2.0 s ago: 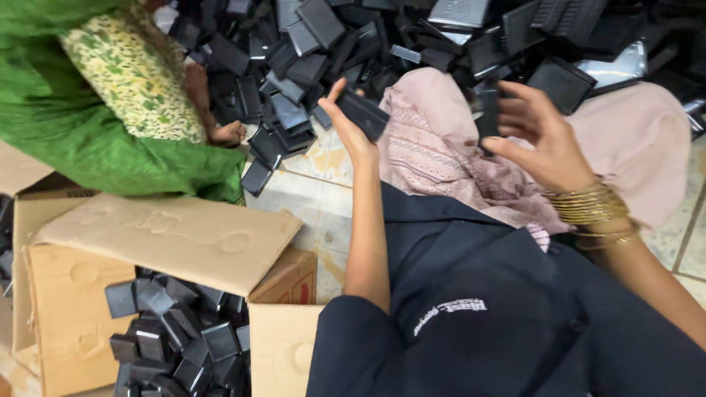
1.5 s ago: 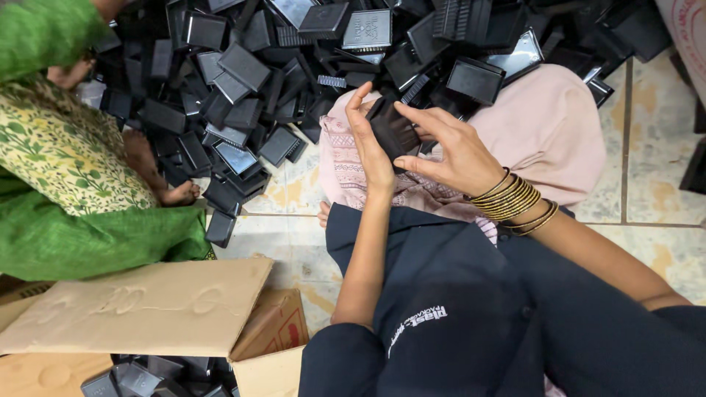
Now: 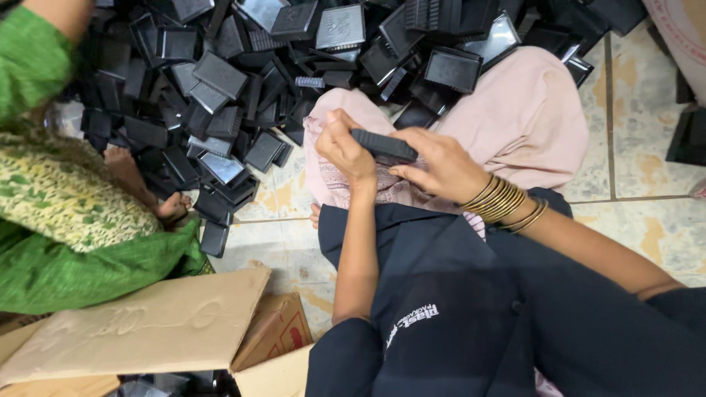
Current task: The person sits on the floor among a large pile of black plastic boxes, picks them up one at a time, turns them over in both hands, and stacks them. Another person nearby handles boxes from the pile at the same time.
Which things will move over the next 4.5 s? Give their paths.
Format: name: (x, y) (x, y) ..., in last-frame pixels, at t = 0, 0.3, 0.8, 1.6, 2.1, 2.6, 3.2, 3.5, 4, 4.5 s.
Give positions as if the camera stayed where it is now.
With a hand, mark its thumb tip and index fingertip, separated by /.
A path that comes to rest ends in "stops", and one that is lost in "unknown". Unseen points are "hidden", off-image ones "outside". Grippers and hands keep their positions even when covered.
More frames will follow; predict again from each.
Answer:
black plastic box tray: (383, 149) (428, 144) hidden hidden hidden hidden hidden hidden hidden hidden
black plastic box lid: (385, 142) (431, 136) hidden hidden hidden hidden hidden hidden hidden hidden
black plastic box tray: hidden hidden hidden (531, 94) (494, 116) (478, 141) (476, 133) (457, 113) (419, 102) (410, 113)
black plastic box lid: hidden hidden hidden hidden hidden hidden (536, 80) (524, 87) (440, 111) (424, 119)
left hand: (337, 116)/(358, 134) (379, 109)/(391, 119) (336, 144)/(342, 146) (212, 234)/(188, 249) (239, 199)/(224, 210) (291, 153)/(298, 154) (467, 154)/(473, 122) (451, 129)/(449, 110) (405, 115)/(403, 83) (387, 109)/(398, 81)
right hand: (397, 170)/(393, 138) (440, 154)/(441, 126) (451, 64)/(434, 37) (549, 77)/(520, 77) (509, 102)/(499, 96) (476, 130)/(469, 113) (523, 108)/(547, 61) (512, 120)/(533, 75) (436, 141)/(445, 85) (422, 152)/(429, 89)

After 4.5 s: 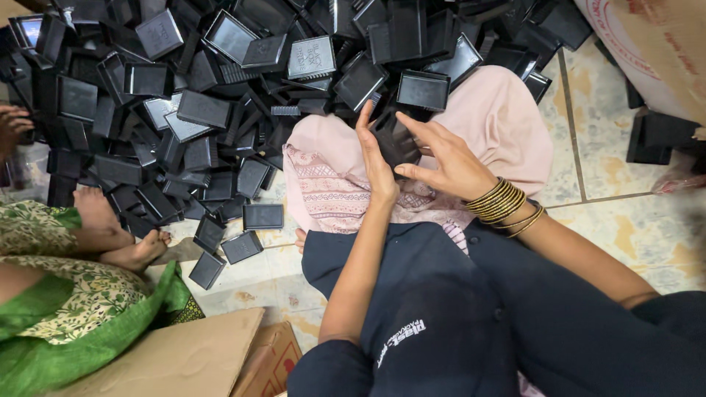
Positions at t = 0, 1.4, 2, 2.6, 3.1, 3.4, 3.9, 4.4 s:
embossed black plastic box lid: (312, 56) (312, 56) (325, 107) hidden hidden hidden hidden hidden
black plastic box tray: hidden hidden hidden hidden (310, 140) (326, 186) (319, 200) (305, 181)
black plastic box half: hidden hidden hidden hidden (447, 113) (463, 142) (450, 133) (438, 125)
left hand: (362, 133)/(370, 104) (317, 116)/(311, 95) (310, 113)/(309, 114) (323, 137)/(311, 114) (289, 150)/(290, 149) (322, 186)/(312, 167) (309, 187)/(298, 199) (279, 182)/(289, 149)
right hand: (400, 172)/(401, 111) (500, 104)/(474, 73) (414, 146)/(405, 113) (385, 142)/(366, 130) (449, 95)/(459, 83) (455, 117)/(457, 108) (393, 126)/(367, 94) (424, 58)/(428, 27)

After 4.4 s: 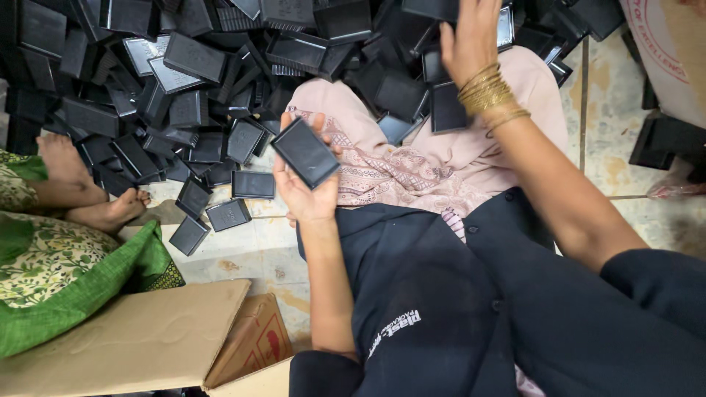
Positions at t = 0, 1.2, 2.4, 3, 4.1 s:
black plastic box tray: (306, 152) (336, 147) (338, 146) (362, 105) (361, 128)
black plastic box lid: hidden hidden (404, 97) (390, 126) (374, 133)
left hand: (278, 150)/(291, 115) (301, 136)/(327, 112) (318, 128)/(329, 108) (352, 114)/(364, 100) (330, 119)/(335, 89)
right hand: (445, 31)/outside (384, 124)/(386, 115) (399, 80)/(401, 76) (383, 148)/(389, 112) (384, 167)/(376, 117)

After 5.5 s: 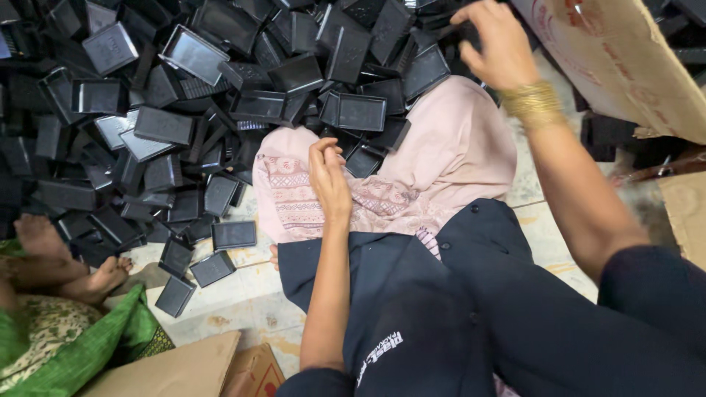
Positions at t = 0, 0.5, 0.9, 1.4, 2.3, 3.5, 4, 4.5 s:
black plastic box tray: (360, 112) (361, 114) (353, 119) (346, 136) (358, 143) (374, 168) hidden hidden
black plastic box lid: hidden (448, 102) (446, 129) (423, 109) (370, 145) (380, 168) hidden hidden
left hand: (328, 150)/(332, 141) (359, 138)/(361, 124) (354, 129)/(354, 124) (322, 138)/(325, 117) (337, 140)/(342, 110) (339, 136)/(353, 138) (208, 241)/(190, 254) (219, 260)/(174, 279)
right hand: (465, 48)/(464, 23) (454, 97)/(449, 75) (452, 143)/(456, 95) (430, 137)/(439, 105) (377, 172)/(373, 121) (386, 186)/(384, 163) unknown

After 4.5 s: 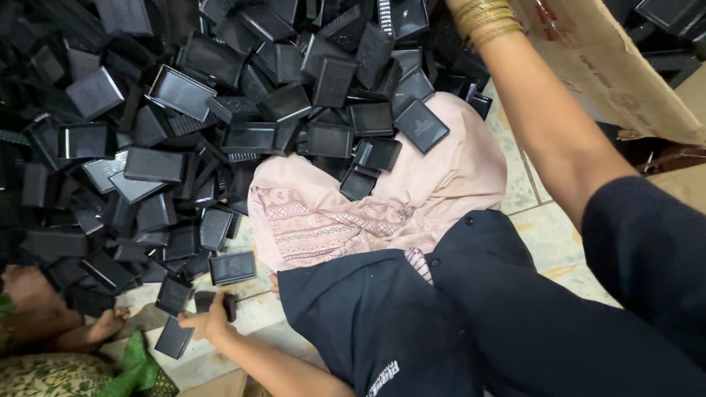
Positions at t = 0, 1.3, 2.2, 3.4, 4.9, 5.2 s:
black plastic box tray: (215, 305) (324, 191) (345, 190) (354, 181) (388, 169) (394, 167)
black plastic box lid: hidden (398, 131) (354, 182) (362, 173) (386, 167) (393, 165)
left hand: (219, 290)/(174, 315) (293, 186)/(297, 156) (333, 184)/(326, 152) (346, 161)/(341, 148) (375, 189)/(371, 187) (374, 188)/(377, 186)

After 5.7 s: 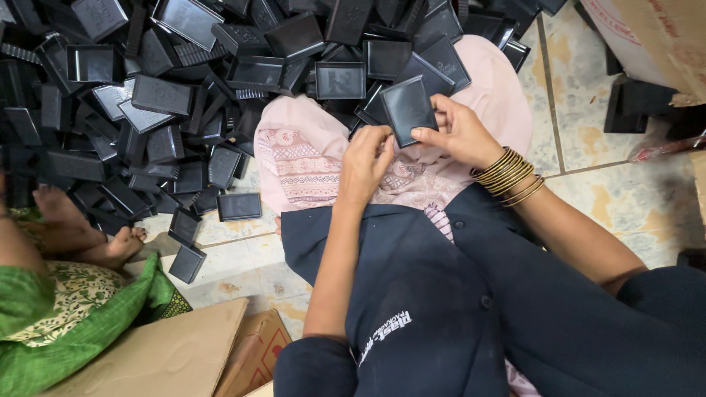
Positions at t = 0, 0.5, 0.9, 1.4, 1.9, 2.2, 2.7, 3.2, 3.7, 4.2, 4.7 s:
black plastic box tray: (239, 206) (239, 206) (239, 206) (241, 202) (331, 145) (353, 136) (349, 134) (371, 133) (378, 156) hidden hidden
black plastic box lid: (427, 76) (427, 76) (427, 76) (422, 75) (365, 101) (372, 99) (362, 134) (372, 127) (378, 149) hidden hidden
left hand: (391, 141)/(388, 134) (388, 138)/(385, 135) (336, 142)/(327, 126) (242, 200)/(224, 217) (300, 151)/(301, 117) (329, 126)/(335, 95) (340, 134)/(322, 94) (341, 123)/(349, 136) (337, 114)/(352, 134) (326, 118)/(327, 110) (342, 93)/(338, 79)
right hand: (417, 134)/(415, 113) (414, 132)/(414, 120) (489, 94)/(495, 68) (433, 107)/(439, 75) (385, 136)/(385, 88) (377, 137)/(376, 86) (368, 167)/(359, 111) (382, 155)/(380, 95) (389, 170)/(395, 146) (458, 77)/(482, 37) (458, 94)/(474, 65)

